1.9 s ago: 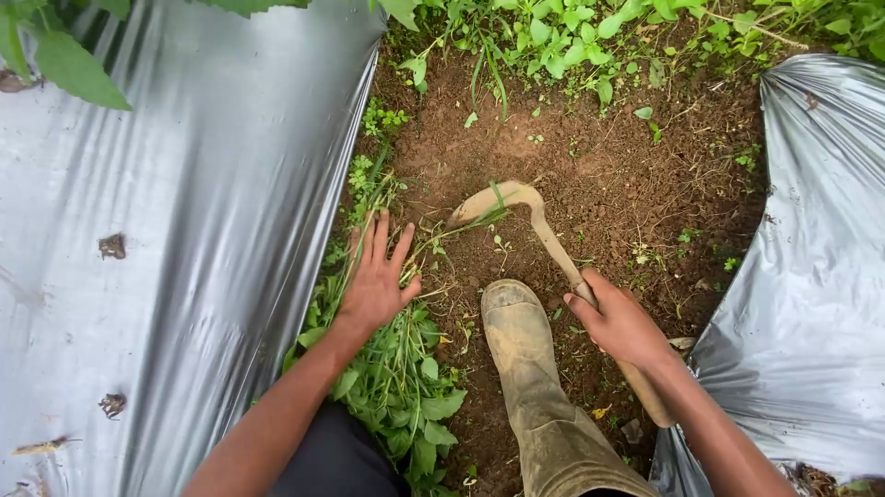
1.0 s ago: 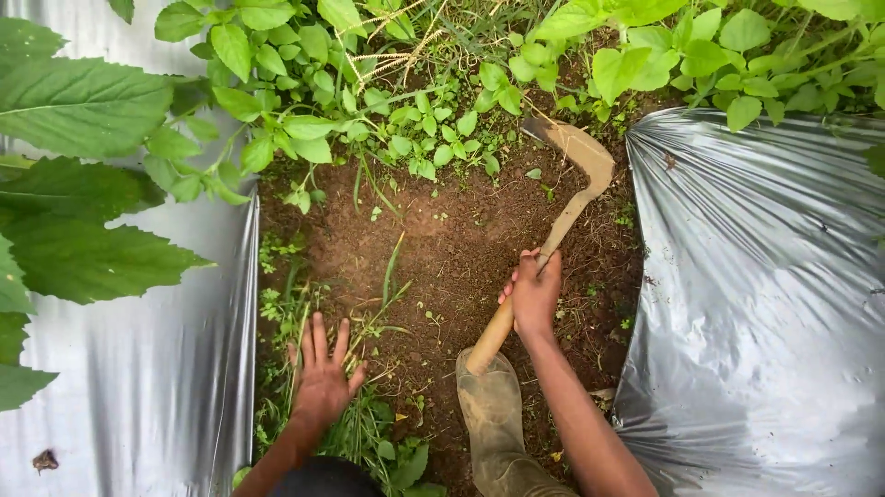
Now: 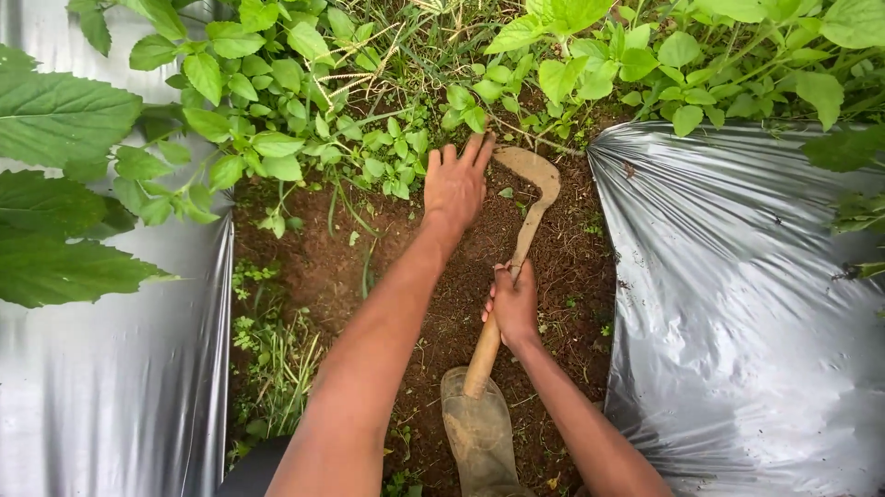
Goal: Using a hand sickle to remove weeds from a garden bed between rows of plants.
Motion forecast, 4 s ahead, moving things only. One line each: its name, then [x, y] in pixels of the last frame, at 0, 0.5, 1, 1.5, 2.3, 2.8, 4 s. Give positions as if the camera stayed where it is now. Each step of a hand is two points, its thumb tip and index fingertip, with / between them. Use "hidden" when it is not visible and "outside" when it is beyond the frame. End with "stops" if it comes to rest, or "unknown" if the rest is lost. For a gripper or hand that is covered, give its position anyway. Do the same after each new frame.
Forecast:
hand sickle with wooden handle: [526, 239] [525, 226] [521, 242] [538, 229] [525, 209] [535, 213] [499, 228]
bunch of small-leaved weeds: [409, 149] [425, 132] [414, 133] [407, 139] [416, 142] [413, 145] [406, 162]
left hand: [477, 181]/[489, 137] [446, 150]/[463, 115] [435, 159]/[437, 146] [440, 161]/[440, 154] [437, 170]/[436, 173] [429, 166]/[427, 162] [416, 179]/[409, 144]
right hand: [499, 268]/[499, 271] [501, 255]/[500, 257] [499, 277]/[496, 280] [515, 264]/[514, 265] [505, 241]/[502, 238] [510, 239]/[507, 238] [479, 256]/[475, 256]

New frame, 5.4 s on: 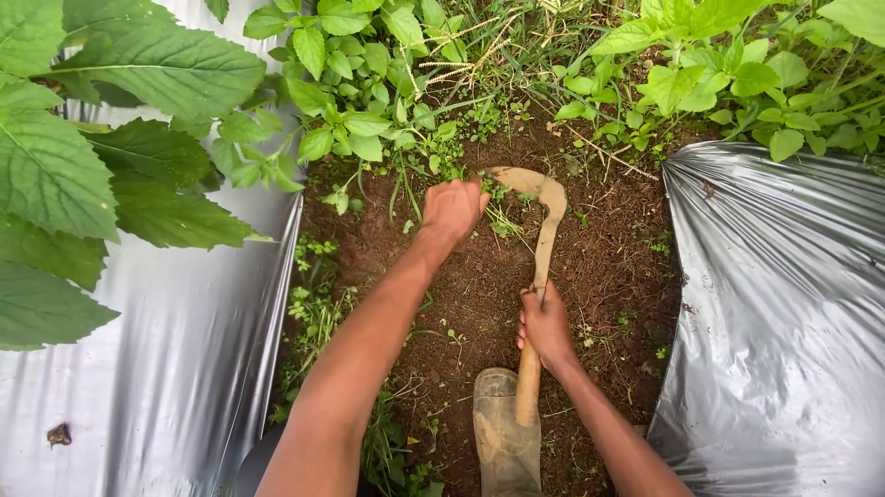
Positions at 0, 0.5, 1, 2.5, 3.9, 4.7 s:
hand sickle with wooden handle: [543, 257] [550, 291] [573, 275] [571, 225] [535, 316] [525, 344]
bunch of small-leaved weeds: [484, 207] [489, 236] [485, 250] [473, 261] [474, 304] [475, 338]
left hand: [484, 188]/[473, 193] [475, 209]/[471, 206] [467, 228]/[464, 220] [443, 252]/[434, 234] [450, 252]/[430, 221] [529, 306]/[530, 273]
right hand: [526, 293]/[520, 294] [539, 329]/[534, 332] [554, 309]/[552, 311] [530, 275]/[527, 273] [542, 351]/[536, 349] [535, 385]/[527, 380]

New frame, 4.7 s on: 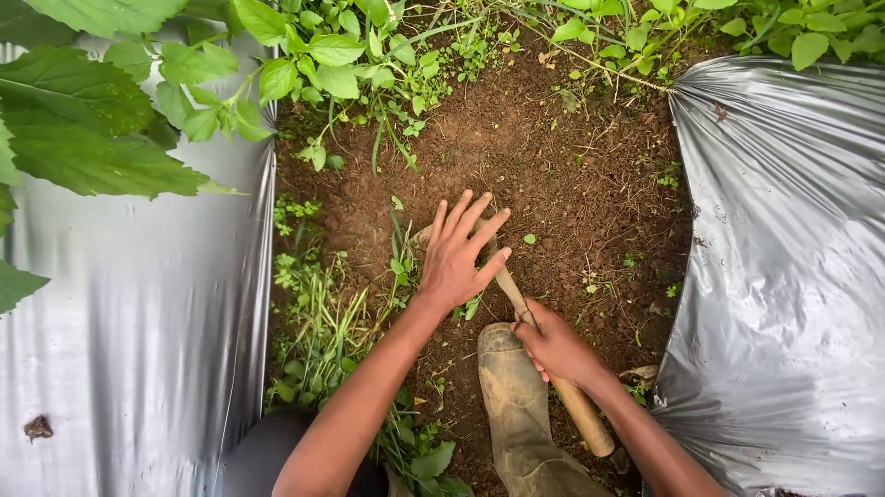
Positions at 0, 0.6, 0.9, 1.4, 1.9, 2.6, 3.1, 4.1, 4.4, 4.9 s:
hand sickle with wooden handle: [509, 289] [557, 272] [572, 216] [540, 155] [521, 137] [508, 151] [514, 161] [496, 177] [477, 159] [472, 180]
left hand: [509, 248]/[509, 213] [437, 207]/[438, 224] [456, 254]/[457, 217] [428, 231]/[409, 194] stops
right hand: [521, 329]/[513, 324] [560, 315]/[554, 310] [554, 244]/[546, 243] [514, 180]/[509, 180] [500, 160]/[496, 163] [487, 176]/[481, 180] [494, 187]/[489, 191] [477, 206]/[471, 207] [459, 189]/[452, 189] [461, 206]/[455, 209]

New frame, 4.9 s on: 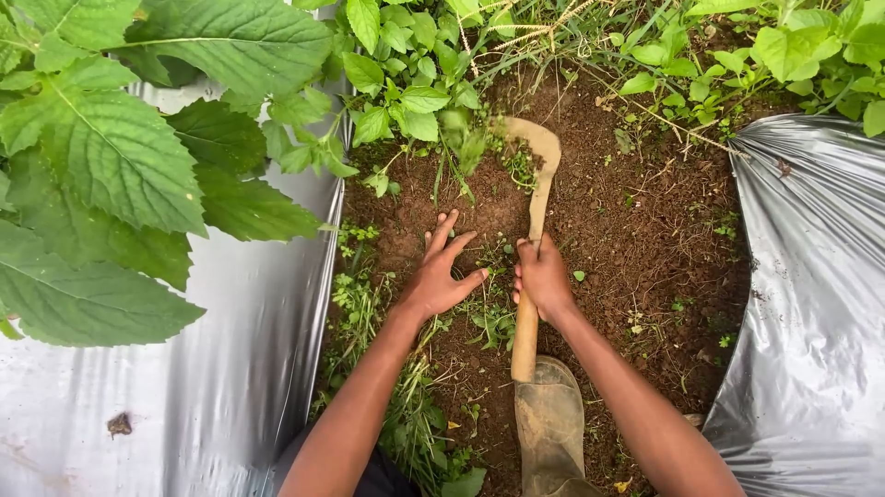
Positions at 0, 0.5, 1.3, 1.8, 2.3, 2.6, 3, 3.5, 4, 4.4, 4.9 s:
hand sickle with wooden handle: [536, 221] [545, 271] [576, 193] [597, 173] [594, 176] [580, 245] [615, 209] [566, 316] [542, 292] [588, 243] [543, 106]
left hand: [489, 269]/[476, 233] [494, 246]/[477, 223] [490, 247]/[469, 227] [490, 249]/[470, 231] [490, 251]/[470, 232] [493, 251]/[473, 231] [495, 257]/[476, 237] [487, 259]/[481, 237] [487, 299]/[483, 266] [479, 250]/[477, 222] [410, 132]/[396, 92]
right hand: [524, 245]/[516, 247] [536, 303]/[532, 307] [560, 224]/[554, 227] [575, 202]/[570, 204] [569, 210]/[566, 214] [574, 275]/[570, 279] [591, 242]/[585, 243] [579, 355]/[572, 349] [549, 324]/[544, 319] [577, 273]/[574, 277] [531, 135]/[527, 135]

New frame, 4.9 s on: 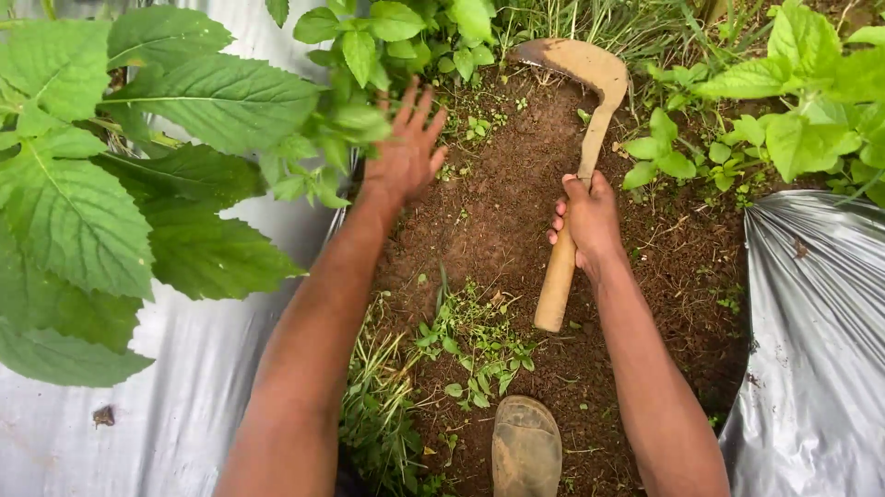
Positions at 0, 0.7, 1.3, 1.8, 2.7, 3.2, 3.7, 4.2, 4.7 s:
hand sickle with wooden handle: [589, 153] [545, 176] [507, 178] [534, 187] [547, 184] [495, 211] [540, 174] [503, 170] [494, 153]
long-stemmed leafy weed: [353, 117] [352, 134] [353, 168] [344, 176] [347, 179] [338, 180] [294, 214] [288, 236] [288, 236]
left hand: [445, 147]/[441, 103] [406, 160]/[406, 128] [418, 150]/[407, 136] [418, 160]/[413, 147] [423, 172]/[419, 171] [425, 172]/[417, 172] [460, 226]/[442, 205] [370, 134]/[366, 130] [393, 151]/[388, 127]
right hand: [568, 180]/[565, 179] [523, 205]/[522, 208] [491, 206]/[489, 208] [514, 219]/[511, 222] [513, 208]/[512, 201] [482, 241]/[477, 245] [520, 206]/[520, 210] [490, 210]/[488, 209] [477, 202]/[474, 197]

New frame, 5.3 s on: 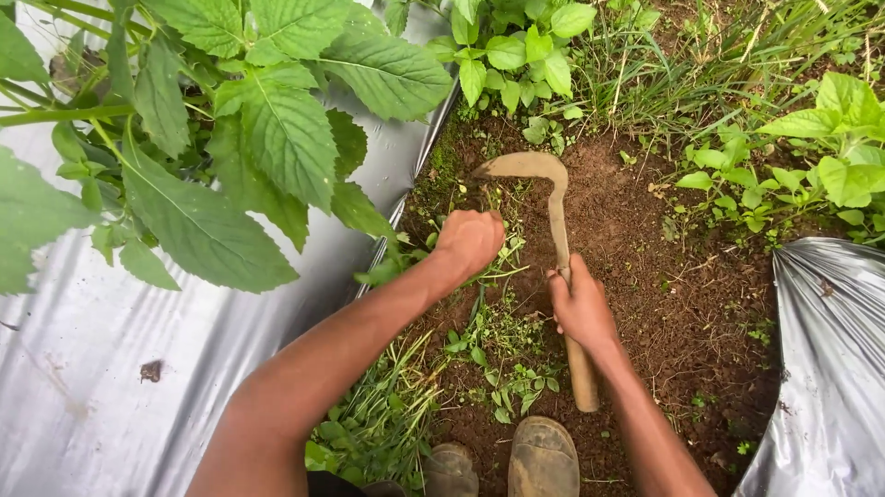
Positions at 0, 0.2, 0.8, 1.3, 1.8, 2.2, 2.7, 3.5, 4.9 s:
hand sickle with wooden handle: [560, 244] [626, 220] [583, 231] [575, 279] [673, 224] [630, 217] [584, 308] [630, 238] [616, 218]
left hand: [487, 226]/[485, 223] [473, 267]/[467, 274] [493, 282]/[508, 248] [506, 264]/[523, 230] [502, 295]/[508, 251] [493, 291]/[502, 264] [507, 280]/[503, 229] [476, 233]/[462, 204] [481, 245]/[476, 239]
right hand: [554, 277]/[550, 275] [602, 247]/[597, 249] [565, 253]/[562, 256] [570, 308]/[566, 314] [639, 253]/[635, 247] [605, 242]/[600, 243] [592, 343]/[589, 328] [609, 266]/[604, 267] [592, 247]/[587, 244]

